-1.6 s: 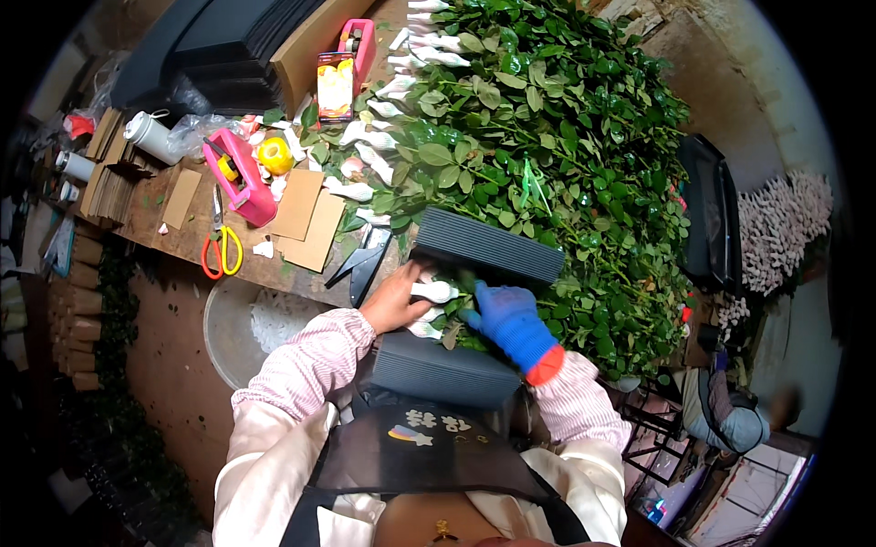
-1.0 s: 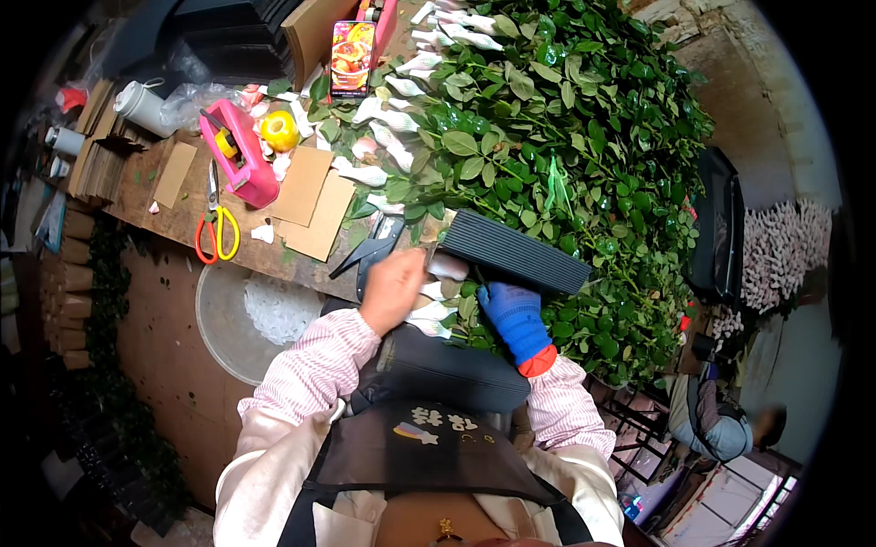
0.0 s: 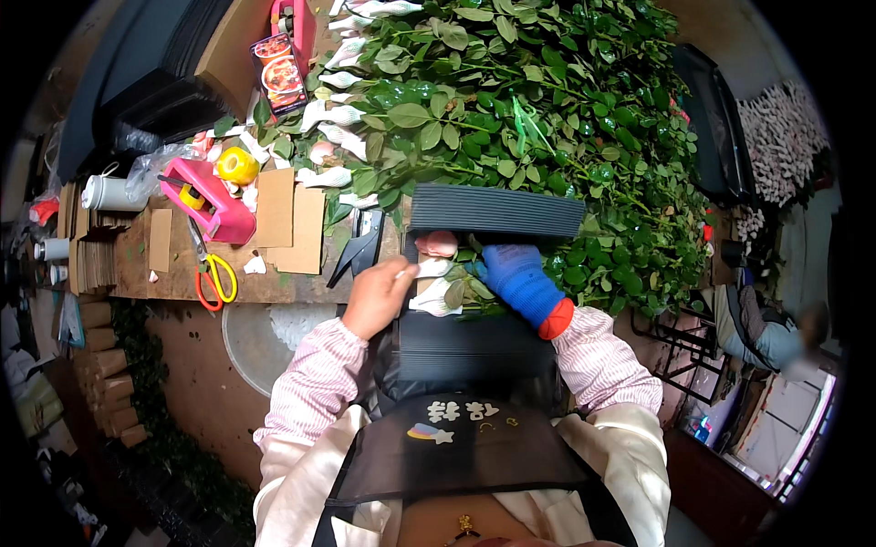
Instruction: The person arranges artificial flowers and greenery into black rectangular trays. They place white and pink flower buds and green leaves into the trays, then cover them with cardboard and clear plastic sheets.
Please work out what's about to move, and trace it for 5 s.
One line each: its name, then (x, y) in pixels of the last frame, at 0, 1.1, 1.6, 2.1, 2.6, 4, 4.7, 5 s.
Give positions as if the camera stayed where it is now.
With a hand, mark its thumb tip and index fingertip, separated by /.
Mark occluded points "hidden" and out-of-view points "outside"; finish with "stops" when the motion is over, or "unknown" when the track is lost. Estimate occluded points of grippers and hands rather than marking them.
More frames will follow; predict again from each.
white mesh bud sleeve: (438, 308) (438, 308) (374, 301) hidden hidden hidden hidden hidden
white mesh bud sleeve: (431, 268) (380, 302) hidden hidden hidden hidden hidden hidden
left hand: (412, 269)/(402, 275) (399, 303)/(387, 302) (355, 313)/(352, 319) (436, 304)/(405, 247) (431, 311)/(413, 250) (435, 279)/(424, 262) (435, 264)/(416, 250) (434, 265)/(417, 250)
right hand: (467, 268)/(486, 254) (471, 308)/(477, 289) (454, 298)/(457, 293) (466, 305)/(468, 298) (453, 291)/(459, 283) (461, 263)/(467, 250) (454, 260)/(464, 249) (452, 247)/(453, 237)

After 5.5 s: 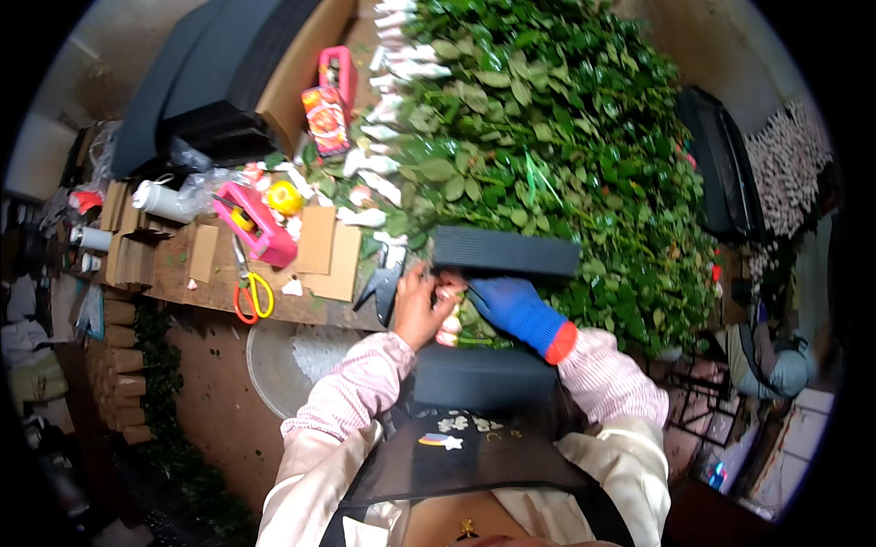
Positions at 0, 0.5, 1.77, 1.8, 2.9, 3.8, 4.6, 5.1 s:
black corrugated sheet: hidden (242, 47) (508, 244) (506, 245) (508, 234) (515, 255) (509, 256) (505, 256)
brown cardboard piece: (315, 239) (315, 239) (315, 239) (315, 239) (323, 244) (473, 317) (463, 328) (461, 317)
left hand: (452, 302)/(439, 281) (221, 108)/(217, 87) (458, 328)/(438, 320) (464, 328)/(454, 315) (483, 322)/(492, 287) (469, 326)/(479, 304) (312, 120)/(323, 133) (431, 318)/(428, 312)
right hand: (474, 297)/(473, 288) (500, 315)/(491, 288) (486, 347)/(486, 336) (486, 347)/(486, 336) (340, 283)/(324, 249) (485, 314)/(487, 319) (476, 318)/(495, 326) (470, 314)/(490, 324)

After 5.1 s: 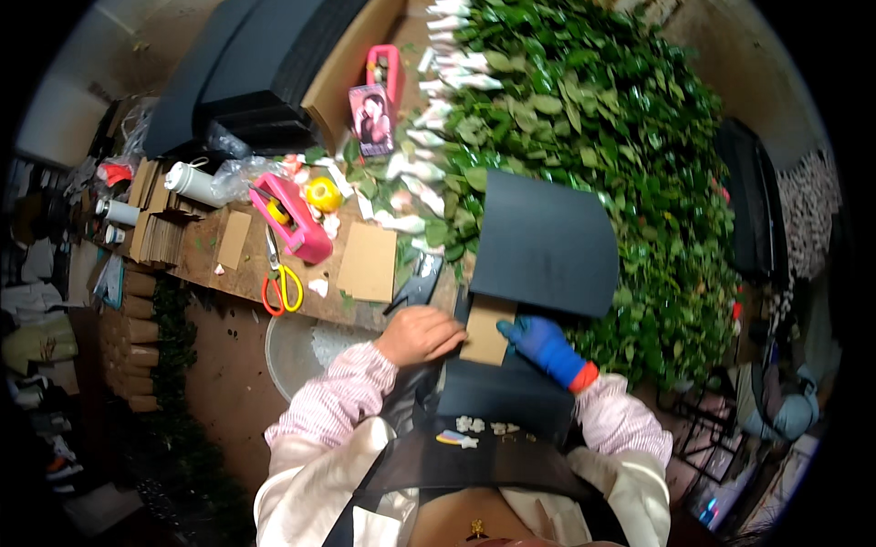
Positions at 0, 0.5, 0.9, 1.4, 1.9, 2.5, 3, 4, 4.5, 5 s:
black corrugated sheet: (537, 273) (525, 273) (509, 273) (507, 286) (514, 266) (509, 275) (514, 267) (501, 265) (505, 265) (509, 265)
brown cardboard piece: (487, 331) (493, 337) (489, 336) (485, 337) (472, 336) (493, 312) (494, 308) (489, 302) (489, 305) hidden
pink rose with leafy stem: hidden hidden hidden hidden (557, 325) (549, 359) (552, 360) (539, 363) stops
pink rose with leafy stem: hidden hidden hidden hidden hidden hidden (636, 193) (564, 348) (550, 343) (544, 345)
pink rose with leafy stem: hidden hidden hidden hidden hidden hidden hidden hidden (596, 238) (562, 332)
white mesh bud sleeve: hidden hidden hidden hidden (436, 328) (480, 354) stops
white mesh bud sleeve: hidden hidden hidden hidden hidden hidden (523, 105) (479, 337) stops
left hand: (460, 332)/(458, 326) (487, 360)/(506, 309) (485, 354)/(502, 310) (479, 344)/(501, 315) (478, 362)/(487, 308) (468, 365)/(479, 346) (472, 365)/(479, 347) (467, 362)/(484, 329) (479, 344)/(487, 330) (478, 346)/(483, 298)
right hand: (496, 328)/(515, 340) (514, 348)/(517, 340) (592, 234)/(598, 201) (598, 237)/(607, 221) (674, 343)/(675, 331) (595, 226)/(597, 211) (704, 277)/(714, 265) (628, 355)/(634, 343) (630, 264)/(625, 251) (613, 345)/(605, 332)

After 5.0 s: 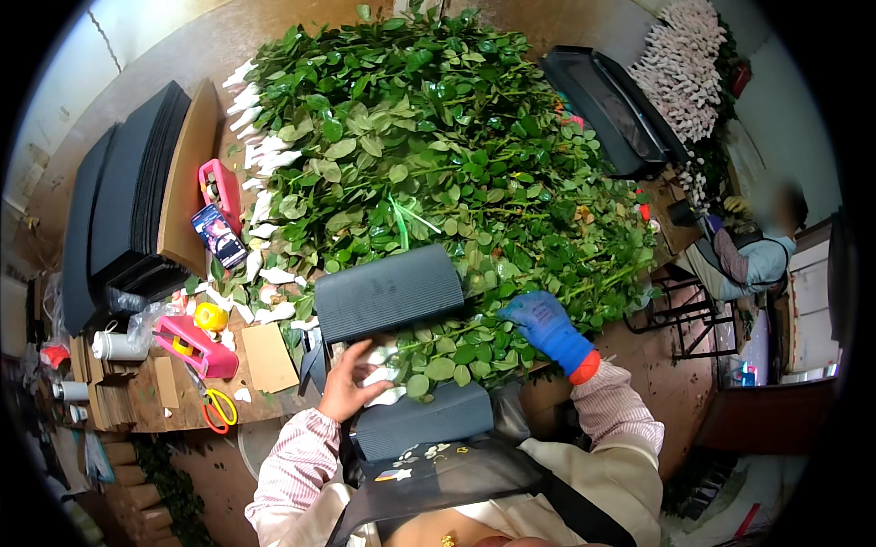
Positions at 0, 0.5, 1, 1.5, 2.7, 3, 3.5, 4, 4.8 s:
black corrugated sheet: (391, 301) (392, 301) (392, 302) (393, 302) (399, 297) (397, 274) (393, 297) stops
pink rose with leafy stem: (449, 356) (447, 357) (442, 360) (437, 363) hidden hidden hidden (412, 372) (412, 372)
pink rose with leafy stem: (458, 336) (454, 341) (445, 342) (435, 343) hidden hidden hidden (426, 344) (414, 343)
pink rose with leafy stem: hidden hidden (489, 184) (471, 334) hidden hidden hidden hidden (373, 347)
pink rose with leafy stem: hidden hidden hidden hidden (399, 198) (465, 274) (435, 327) (420, 324) hidden
left hand: (390, 386)/(372, 344) (388, 387)/(379, 357) (393, 394)/(381, 345) (389, 377)/(375, 333) (395, 355)/(380, 337) (395, 354)/(379, 336) (385, 350)/(376, 346) (361, 341)/(363, 346) (333, 355)/(332, 366)
right hand: (518, 320)/(503, 314) (449, 216)/(443, 204) (614, 230)/(611, 216) (580, 321)/(576, 316) (494, 189)/(480, 172) (596, 231)/(584, 213) (533, 290)/(521, 265) (425, 336)/(430, 315) (424, 347)/(429, 324)

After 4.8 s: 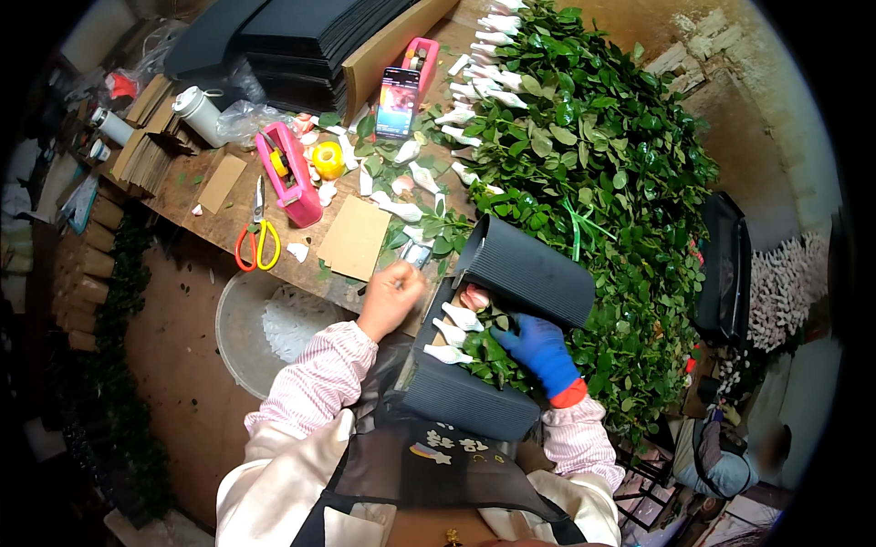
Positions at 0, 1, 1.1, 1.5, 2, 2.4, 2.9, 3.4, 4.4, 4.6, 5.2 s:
pink rose with leafy stem: (486, 366) (486, 366) (486, 366) (486, 366) (468, 363) (461, 360) (451, 357) (456, 362) (470, 365) stops
pink rose with leafy stem: (483, 346) (475, 345) (475, 344) (474, 343) (465, 339) (465, 339) (465, 339) (459, 342) (469, 347) stops
pink rose with leafy stem: (489, 325) (480, 325) (480, 324) (479, 324) (476, 324) (476, 324) (476, 324) (466, 322) stops
white mesh bud sleeve: (450, 332) (451, 336) (451, 336) (433, 302) (406, 359) (407, 370) hidden hidden hidden hidden hidden
left hand: (424, 282)/(414, 290) (452, 328)/(442, 335) (453, 327)/(444, 335) (415, 296)/(420, 307) (441, 350)/(427, 345) (428, 339)/(425, 348) (420, 347)/(403, 295) (442, 362)/(444, 300) (458, 336)/(454, 315) (456, 334)/(451, 305) (464, 311)/(462, 290)
right hand: (495, 335)/(510, 320) (482, 354)/(508, 316) (480, 357)/(507, 315) (481, 354)/(510, 314) (466, 368)/(477, 358) (464, 367)/(475, 362) (465, 363)/(469, 362) (465, 348)/(471, 343) (482, 333)/(494, 324) (479, 319)/(488, 314) (480, 314)/(495, 304)

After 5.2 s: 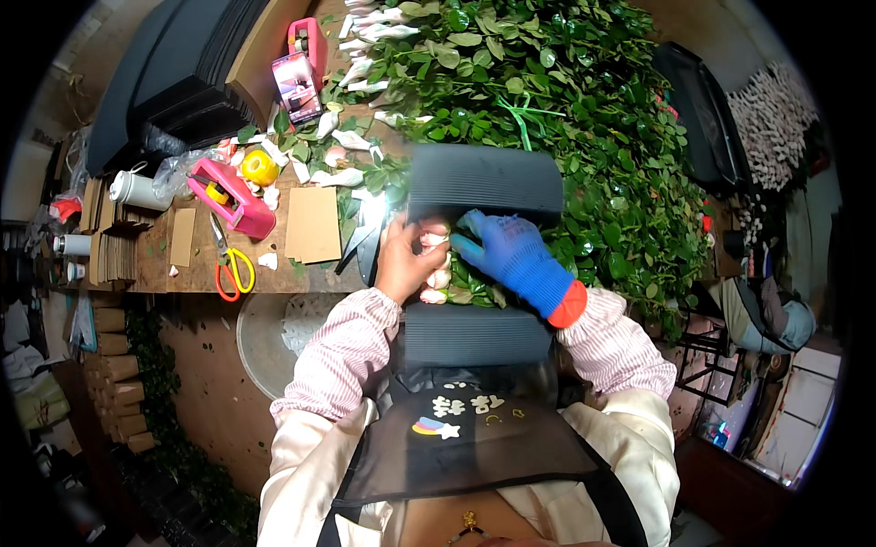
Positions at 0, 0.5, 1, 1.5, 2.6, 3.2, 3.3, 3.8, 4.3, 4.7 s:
black corrugated sheet: (485, 191) (484, 186) (490, 182) (468, 270) (503, 203) (503, 199) (510, 197) (488, 243) (493, 266) (488, 266)
brown cardboard piece: (313, 224) (313, 224) (313, 224) (313, 224) (307, 227) (303, 245) (316, 248) (452, 267) (448, 263) (446, 262)
green plastic tie: (519, 115) (519, 115) (519, 115) (519, 115) (519, 115) (519, 115) (519, 115) (519, 115) (519, 115) (533, 126)
left hand: (443, 248)/(433, 228) (441, 250)/(433, 230) (444, 249)/(429, 230) (412, 252)/(405, 244) (488, 283)/(492, 235) (483, 282)/(483, 234) (479, 284)/(481, 237) (422, 279)/(430, 250) (445, 295)/(441, 285) (439, 289)/(437, 281)
right hand: (456, 244)/(469, 228) (455, 237)/(465, 236) (574, 188)/(567, 167) (501, 288)/(497, 244) (331, 225)/(312, 214) (334, 234)/(323, 225) (370, 253)/(342, 230) (469, 264)/(482, 269) (528, 163)/(542, 161) (558, 159)/(545, 169)

